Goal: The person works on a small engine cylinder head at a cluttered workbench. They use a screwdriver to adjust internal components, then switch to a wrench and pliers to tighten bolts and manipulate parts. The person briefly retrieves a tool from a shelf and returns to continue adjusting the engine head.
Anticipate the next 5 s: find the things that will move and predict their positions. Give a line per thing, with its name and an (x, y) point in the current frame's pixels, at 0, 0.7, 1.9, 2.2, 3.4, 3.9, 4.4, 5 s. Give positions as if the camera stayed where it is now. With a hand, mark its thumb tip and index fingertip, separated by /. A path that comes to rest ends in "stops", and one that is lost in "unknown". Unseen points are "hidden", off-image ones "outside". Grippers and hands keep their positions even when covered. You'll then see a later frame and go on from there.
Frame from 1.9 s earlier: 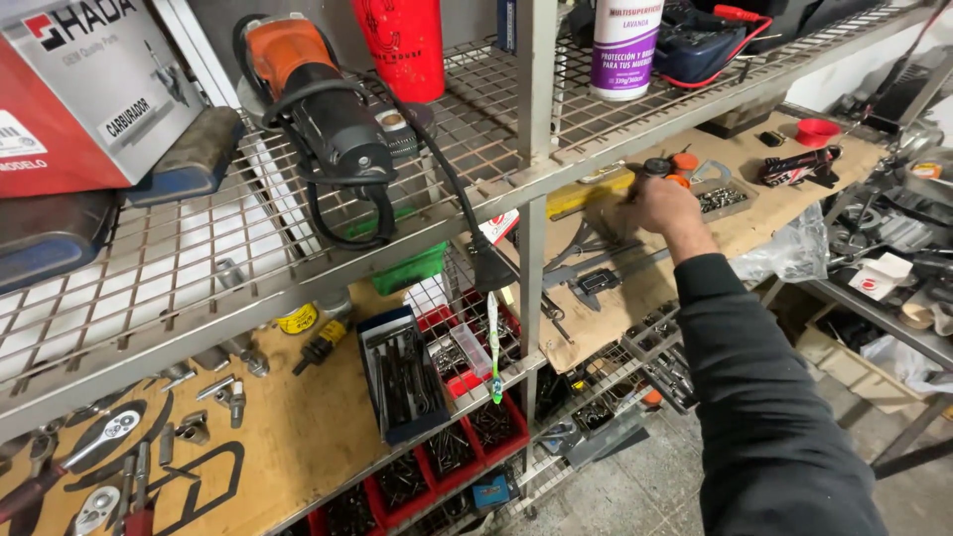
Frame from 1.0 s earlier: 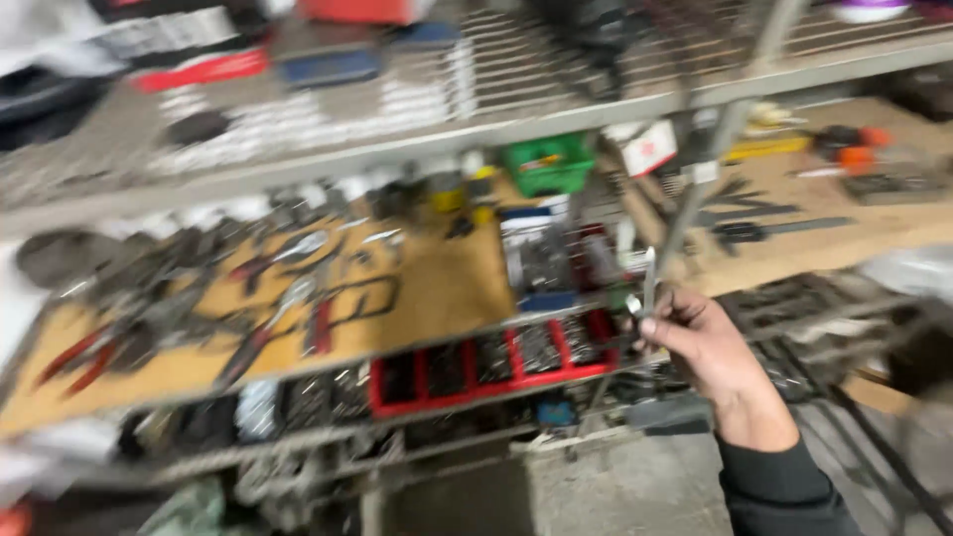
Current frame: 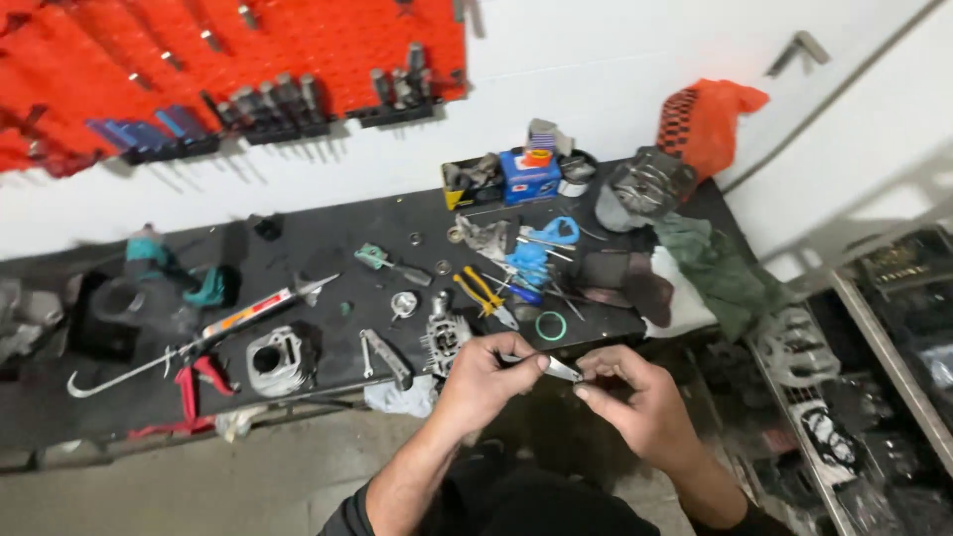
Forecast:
steel feeler gauge: (554, 366) (515, 336) (497, 329) (496, 327) (486, 313) (464, 324) (485, 361) (506, 376)
left hand: (543, 362)/(539, 368) (508, 379)/(493, 347) (465, 318)/(467, 334) (463, 315)/(466, 328) (453, 302)/(457, 310) (430, 328)/(427, 319) (485, 359)/(479, 361) (493, 361)/(486, 338)
right hand: (580, 392)/(583, 373) (541, 335)/(528, 347) (519, 330)/(505, 330) (518, 331)/(502, 328) (505, 326)/(488, 314) (495, 331)/(502, 322) (490, 368)/(494, 360) (508, 379)/(504, 387)

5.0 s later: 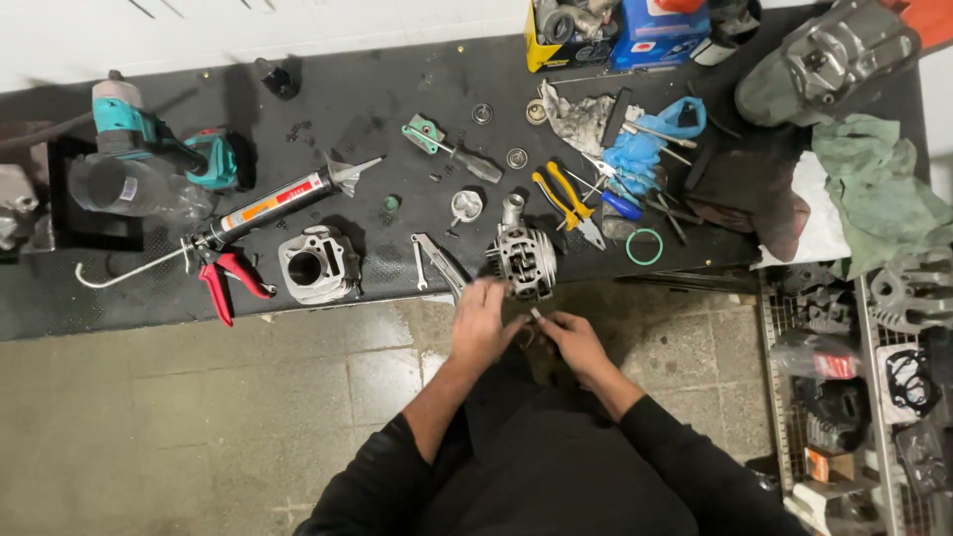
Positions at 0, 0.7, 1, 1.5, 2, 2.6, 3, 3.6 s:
steel feeler gauge: (536, 316) (531, 303) (530, 299) (528, 297) (531, 298) stops
left hand: (524, 319)/(511, 290) (521, 317)/(522, 251) (522, 307)/(523, 250) (522, 304)/(525, 254) (524, 302)/(530, 263) stops
right hand: (539, 320)/(535, 327) (533, 302)/(529, 313) (534, 301)/(528, 308) (533, 300)/(535, 306) (535, 296)/(531, 303) (539, 296)/(531, 304) (542, 296)/(534, 301) (541, 296)/(539, 307)

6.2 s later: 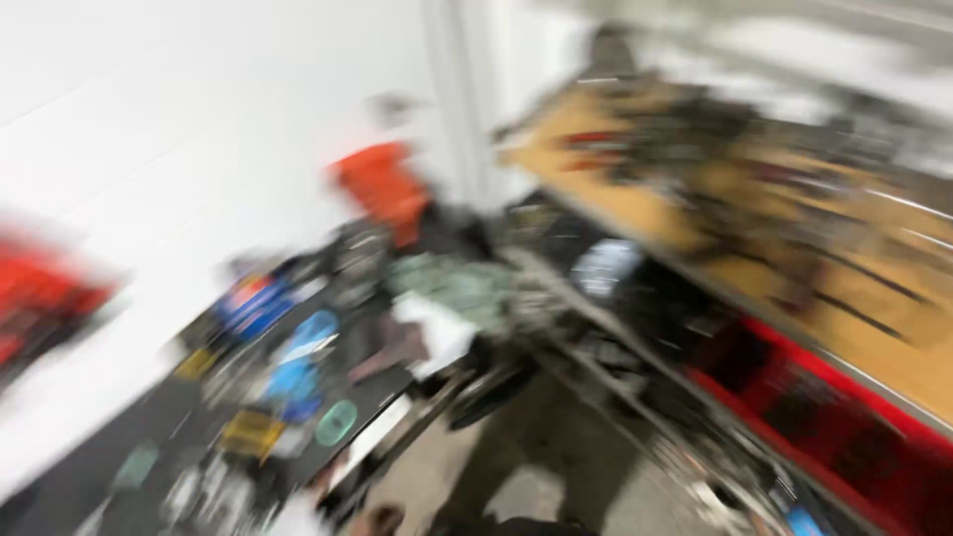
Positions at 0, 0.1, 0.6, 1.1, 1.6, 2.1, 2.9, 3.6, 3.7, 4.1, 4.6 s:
finned aluminium cylinder head: (199, 528) (199, 528) (199, 528) (199, 528) (199, 528) (242, 489) (252, 486) (227, 490) (227, 490) (227, 490) (249, 475)
small silver wrench: outside outside outside outside (214, 534) (258, 509) (265, 507) (269, 404) (254, 397) hidden hidden
blue plastic bag: (301, 362) (301, 362) (301, 362) (301, 362) (301, 362) (301, 362) (301, 362) (301, 362) (301, 362) (301, 362) (297, 342)
left hand: (409, 515)/(411, 510) (375, 528)/(379, 527) outside outside (232, 535)/(236, 528) (252, 509)/(266, 462) (254, 511)/(268, 463) outside outside outside (267, 448)/(218, 473)
right hand: (840, 249)/(836, 261) (669, 238)/(670, 247) (493, 361)/(497, 356) (368, 495)/(375, 485) (252, 535)/(250, 524) (296, 511)/(307, 505) (292, 512)/(309, 512) (311, 404)/(312, 393) (297, 395)/(295, 384) (287, 365)/(283, 354) (318, 379)/(325, 364)

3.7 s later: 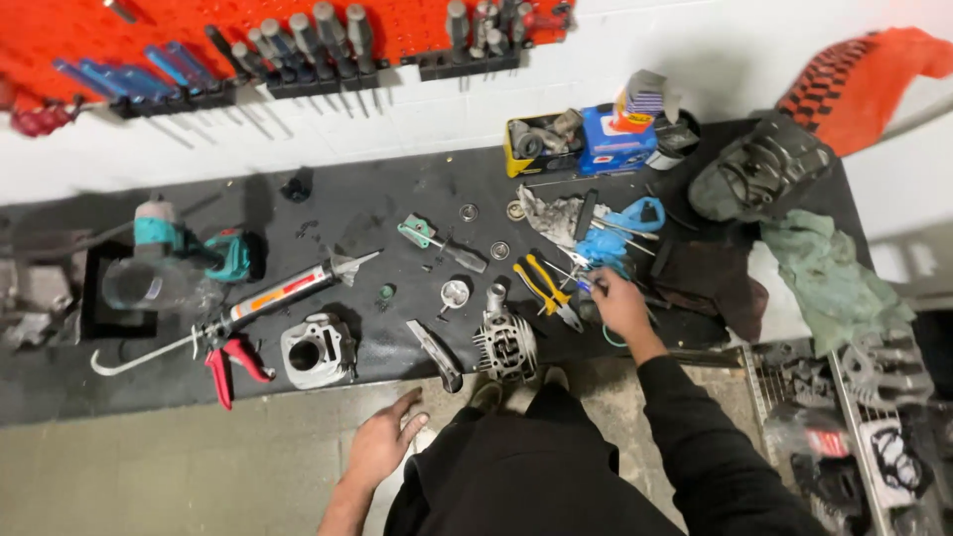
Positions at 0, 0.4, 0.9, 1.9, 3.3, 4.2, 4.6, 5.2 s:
finned aluminium cylinder head: (506, 342) (506, 342) (521, 336) (478, 326) (458, 293) (475, 301) (486, 311) (477, 329)
teal-handled long-nose pliers: hidden hidden hidden hidden (531, 356) (523, 341) (524, 348) (547, 391)
blue plastic bag: (616, 235) (616, 235) (644, 237) (619, 257) stops
left hand: (427, 419)/(419, 393) (485, 400)/(468, 375) (557, 331)/(493, 309) (472, 350)/(440, 305) (459, 331)/(406, 270) (478, 340)/(432, 273) (485, 340)/(448, 278) (500, 372)/(414, 328)
right hand: (592, 290)/(594, 276) (613, 261)/(616, 245) (610, 282)/(623, 272) (633, 259)/(636, 275) (559, 348)/(546, 381) (551, 372)/(546, 364) (555, 387)/(550, 338) (562, 369)/(542, 350)

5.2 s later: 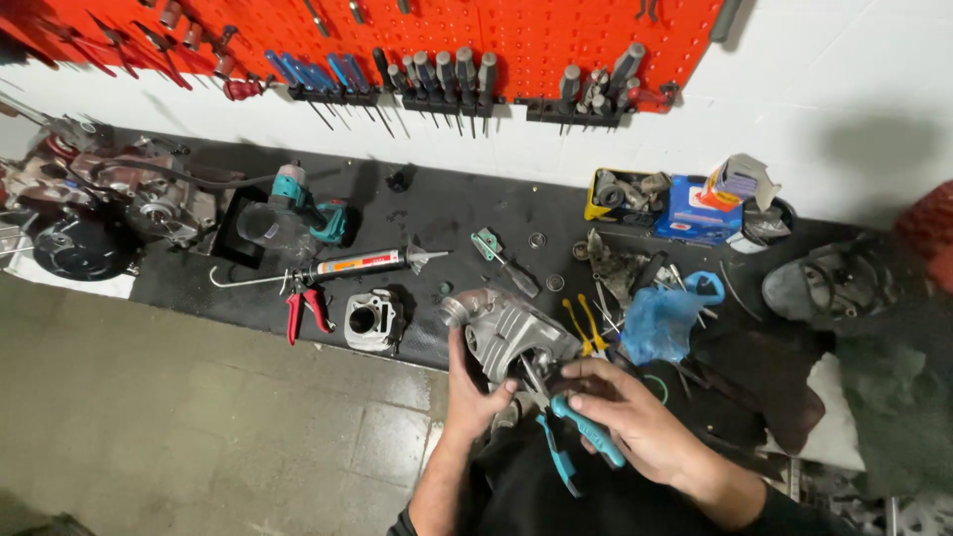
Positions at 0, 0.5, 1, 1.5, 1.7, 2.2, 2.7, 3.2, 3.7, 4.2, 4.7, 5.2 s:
finned aluminium cylinder head: (512, 341) (514, 348) (512, 365) (512, 378) (513, 381) (518, 347) (512, 314) (551, 320) (581, 289) (600, 276) (470, 389) (447, 440)
teal-handled long-nose pliers: (558, 417) (582, 441) (548, 457) (543, 473) (543, 475) (529, 456) (542, 472) (619, 386) (629, 368) (649, 358) (713, 365) hidden
left hand: (521, 386)/(457, 323) (525, 410)/(448, 316) (470, 429)/(460, 332) (436, 431)/(447, 345) (440, 440)/(449, 348) (432, 391)/(459, 314) (422, 315)/(467, 281) (541, 245)/(555, 256) (555, 245)/(560, 242) (563, 316)/(557, 212) (403, 380)/(458, 352) (352, 443)/(406, 402)
right hand: (578, 401)/(565, 379) (591, 454)/(540, 444) (557, 505)/(526, 468) (535, 500)/(523, 466) (538, 498)/(523, 453) (523, 460)/(503, 441) (548, 465)/(523, 468) (599, 359)/(604, 316) (618, 339)/(615, 311) (638, 335)/(629, 283) (695, 365)/(708, 334) (731, 392)/(749, 366)

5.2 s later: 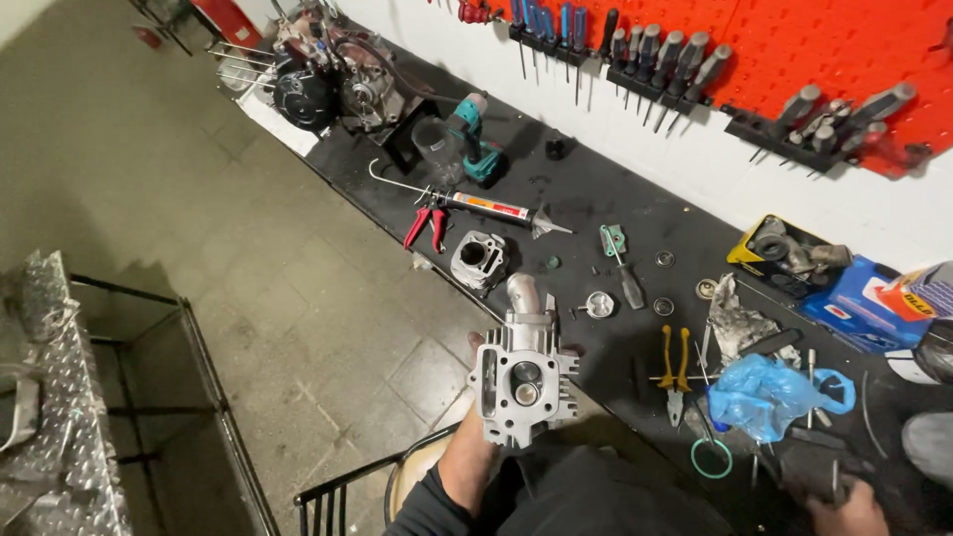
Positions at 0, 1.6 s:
finned aluminium cylinder head: (521, 381) (555, 380)
left hand: (443, 340)/(499, 332) (516, 344)/(563, 366)
right hand: (806, 501)/(840, 486) outside

